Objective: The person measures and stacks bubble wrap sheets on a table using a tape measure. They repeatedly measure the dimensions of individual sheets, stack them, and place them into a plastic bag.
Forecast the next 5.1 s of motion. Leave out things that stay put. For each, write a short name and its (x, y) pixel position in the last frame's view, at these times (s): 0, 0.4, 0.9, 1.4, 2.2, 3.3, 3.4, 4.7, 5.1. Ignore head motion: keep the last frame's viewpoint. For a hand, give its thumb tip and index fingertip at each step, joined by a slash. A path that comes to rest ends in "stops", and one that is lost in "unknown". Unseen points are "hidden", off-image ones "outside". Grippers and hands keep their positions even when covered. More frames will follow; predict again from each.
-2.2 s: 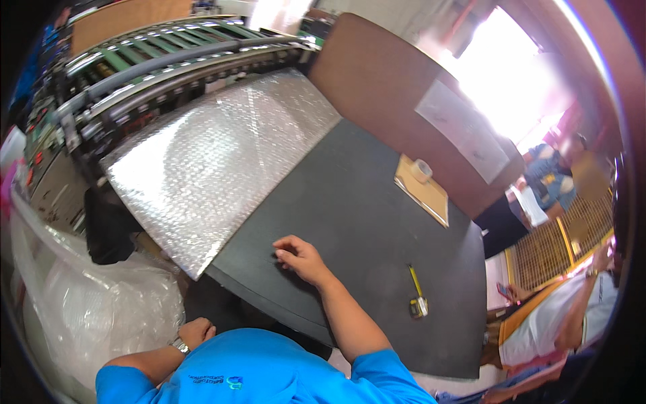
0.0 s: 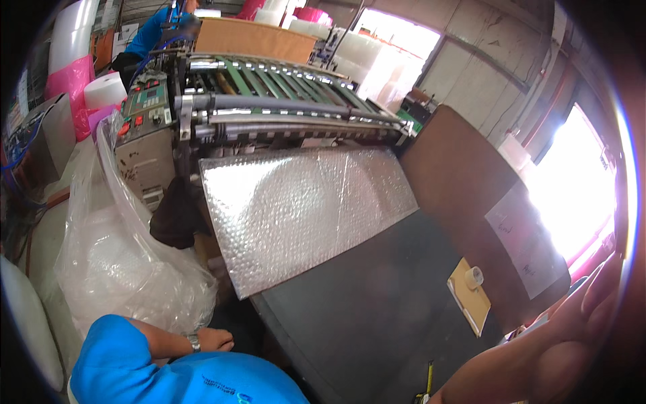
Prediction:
left hand: (232, 347)/(228, 345) (228, 343)/(225, 339) (233, 346)/(228, 342) (222, 340)/(216, 335) (217, 340)/(223, 329) (226, 346)/(235, 335) stops
right hand: (578, 354)/(592, 319) (558, 339)/(570, 308) (559, 324)/(564, 304) (381, 274)/(390, 262) (294, 307)/(293, 293) (295, 321)/(294, 301) stops

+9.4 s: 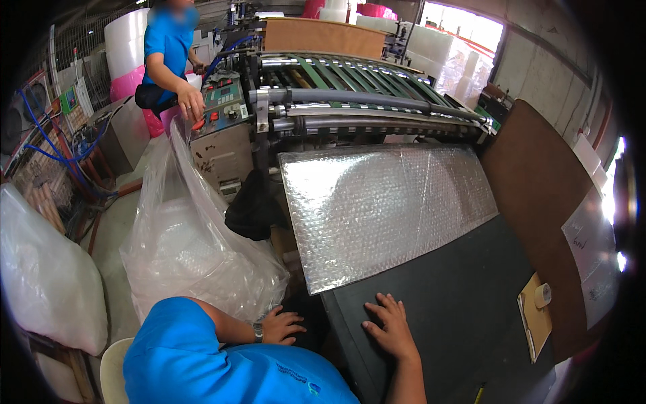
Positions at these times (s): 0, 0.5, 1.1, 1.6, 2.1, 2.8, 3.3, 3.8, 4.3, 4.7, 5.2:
small bubble wrap pouch marked B-6T70: hidden hidden hidden hidden hidden hidden hidden (428, 190) (433, 240) (411, 263) (331, 276)
large clear plastic bag: (197, 250) (189, 245) (191, 251) (190, 259) (204, 255) stops
left hand: (291, 340)/(303, 330) (238, 302)/(233, 279) (201, 312)/(206, 311) (214, 340)/(222, 331) (251, 324)/(255, 320) (239, 345)/(225, 344) (277, 337)/(273, 351) (282, 338)/(279, 350) (282, 343)/(281, 351) (297, 309)/(301, 299) (286, 275)/(296, 259)
right hand: (365, 325)/(370, 305) (372, 322)/(378, 306) (379, 303)/(386, 286) (363, 301)/(368, 281) (259, 319)/(266, 302) (318, 334)/(323, 330) (337, 323)/(337, 323) (349, 311)/(349, 313) (394, 281)/(416, 262) (374, 295)/(377, 291) (350, 322)/(359, 317)

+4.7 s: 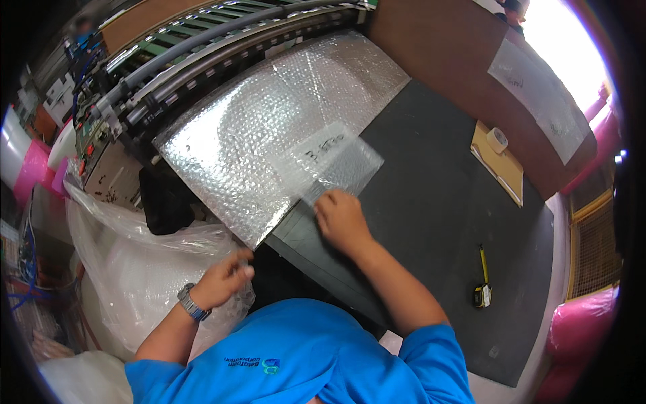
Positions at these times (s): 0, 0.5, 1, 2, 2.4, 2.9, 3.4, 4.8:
small bubble wrap pouch marked B-6T70: (329, 167) (241, 231) (287, 236) (154, 284) (143, 279) stops
left hand: (252, 273)/(253, 259) (216, 250)/(217, 228) (250, 229)/(242, 203) (161, 298)/(155, 302) (134, 250)/(116, 260) outside outside (294, 175)/(291, 175)
right hand: (316, 215)/(317, 209) (303, 258)/(309, 247) (345, 218)/(342, 205) (344, 218)/(341, 209) (341, 221)/(336, 213) (339, 225)/(334, 218) (336, 226)/(331, 218) (372, 204)/(372, 194)

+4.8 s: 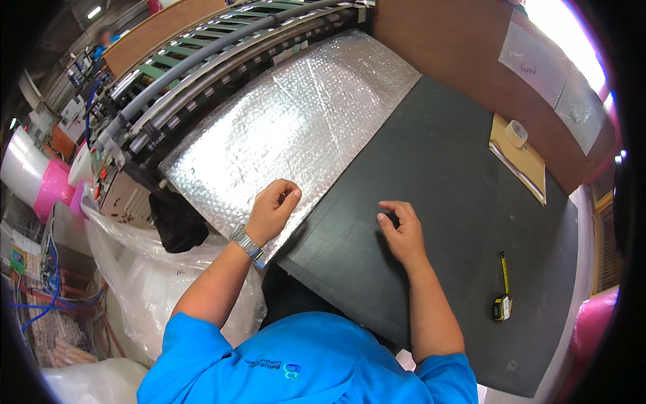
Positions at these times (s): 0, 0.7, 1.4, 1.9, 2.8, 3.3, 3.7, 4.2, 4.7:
yellow and black tape measure: (502, 307) (502, 307) (502, 307) (502, 307) (502, 307) (502, 307) (502, 307) (502, 305) (529, 299)
left hand: (299, 193)/(297, 192) (296, 208)/(290, 191) (334, 270)/(340, 266) (233, 210)/(244, 208) (96, 171)/(97, 181) unknown
right hand: (383, 217)/(383, 206) (375, 236)/(376, 224) (371, 228)/(371, 214) (381, 228)/(380, 215) (381, 224)/(383, 214) (378, 222)/(378, 215) (380, 223)/(382, 210) (491, 304)/(515, 292) (521, 296)/(539, 291)

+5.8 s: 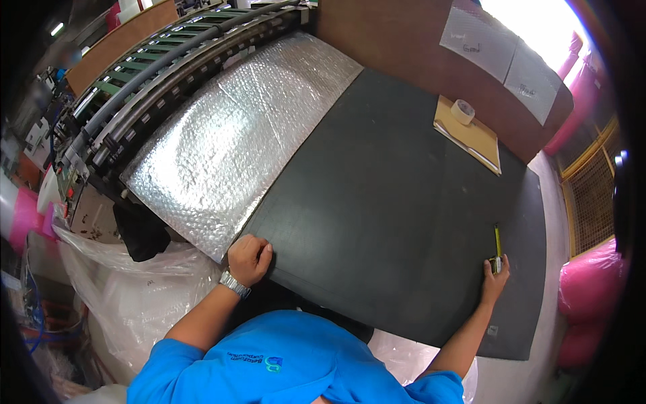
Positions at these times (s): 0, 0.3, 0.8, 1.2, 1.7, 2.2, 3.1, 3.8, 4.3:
large clear bubble wrap sheet: hidden hidden hidden hidden hidden (222, 95) (303, 226) (275, 218) (58, 308)
left hand: (269, 245)/(264, 248) (269, 244)/(264, 247) (270, 247)/(266, 249) (270, 245)/(265, 248) (270, 246)/(266, 249) (267, 235)/(265, 229) (337, 308)/(356, 278) (235, 355)/(190, 234) (84, 301)/(73, 297)
right hand: (489, 264)/(505, 256) (487, 261)/(502, 254) (487, 262)/(502, 256) (486, 259)/(503, 253) (487, 261)/(502, 254) (487, 261)/(502, 254) (381, 236)/(409, 201) (279, 312)/(276, 258) (199, 277)/(179, 234)

